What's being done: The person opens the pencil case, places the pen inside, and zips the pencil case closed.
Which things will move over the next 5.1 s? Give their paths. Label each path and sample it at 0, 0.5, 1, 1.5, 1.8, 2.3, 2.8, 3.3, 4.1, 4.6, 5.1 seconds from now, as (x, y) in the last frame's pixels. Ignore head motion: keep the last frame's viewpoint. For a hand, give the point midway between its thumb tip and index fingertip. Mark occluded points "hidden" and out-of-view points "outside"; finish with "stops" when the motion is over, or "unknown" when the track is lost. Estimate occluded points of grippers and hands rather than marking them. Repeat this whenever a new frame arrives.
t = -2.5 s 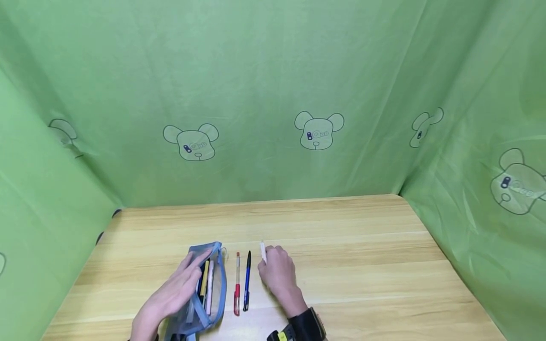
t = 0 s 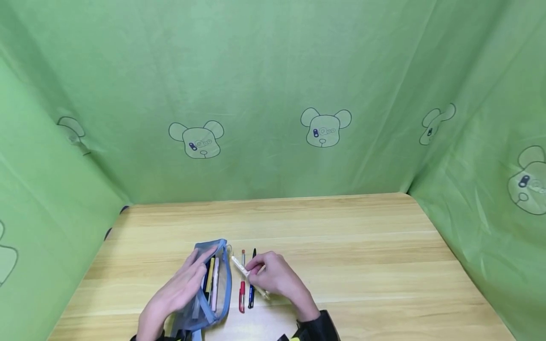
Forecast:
white pen: (249, 277) (237, 277) (227, 280) (213, 284) (207, 279) stops
blue and black pen: (253, 281) (253, 281) (253, 281) (253, 281) (253, 281) (253, 281) (253, 279) (255, 278) (261, 274) (261, 268) (257, 270)
right hand: (250, 276) (239, 276) (228, 277) (215, 276) (214, 275) (236, 259) (253, 256) (257, 270) (262, 269) (261, 260) (254, 261)

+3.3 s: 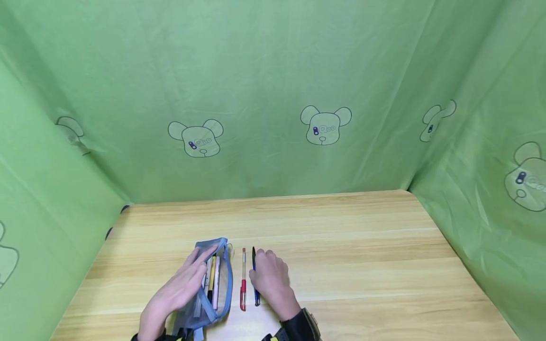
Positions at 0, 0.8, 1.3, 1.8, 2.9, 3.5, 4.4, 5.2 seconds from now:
blue and black pen: (255, 277) (261, 272) (261, 267) (257, 269) (234, 277) (230, 278) (221, 281) hidden
right hand: (258, 269) (263, 267) (261, 259) (255, 260) (234, 276) (231, 277) (220, 270) (220, 265)

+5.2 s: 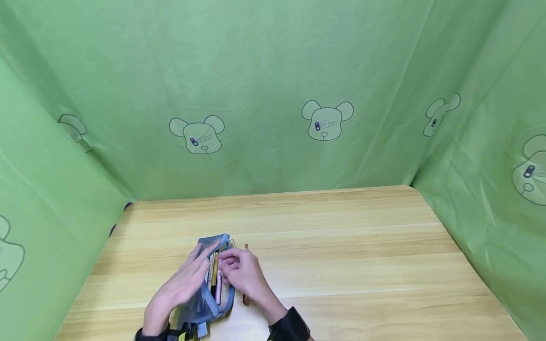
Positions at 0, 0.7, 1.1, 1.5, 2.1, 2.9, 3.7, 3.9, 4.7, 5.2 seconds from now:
red capped pen: (247, 276) (246, 275) (250, 271) (253, 271) (243, 272) (230, 276) (225, 278) stops
right hand: (223, 261) (248, 261) (253, 269) (252, 264) (242, 267) (232, 264) (227, 264) (226, 266) (244, 258) (249, 256)

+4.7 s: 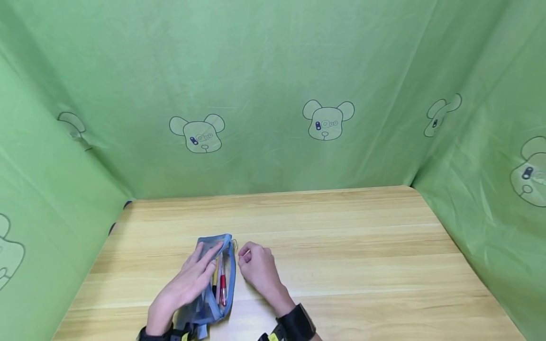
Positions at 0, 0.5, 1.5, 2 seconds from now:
left hand: (221, 251) (224, 251) (219, 241) (226, 232)
right hand: (243, 258) (249, 256) (246, 244) (238, 239)

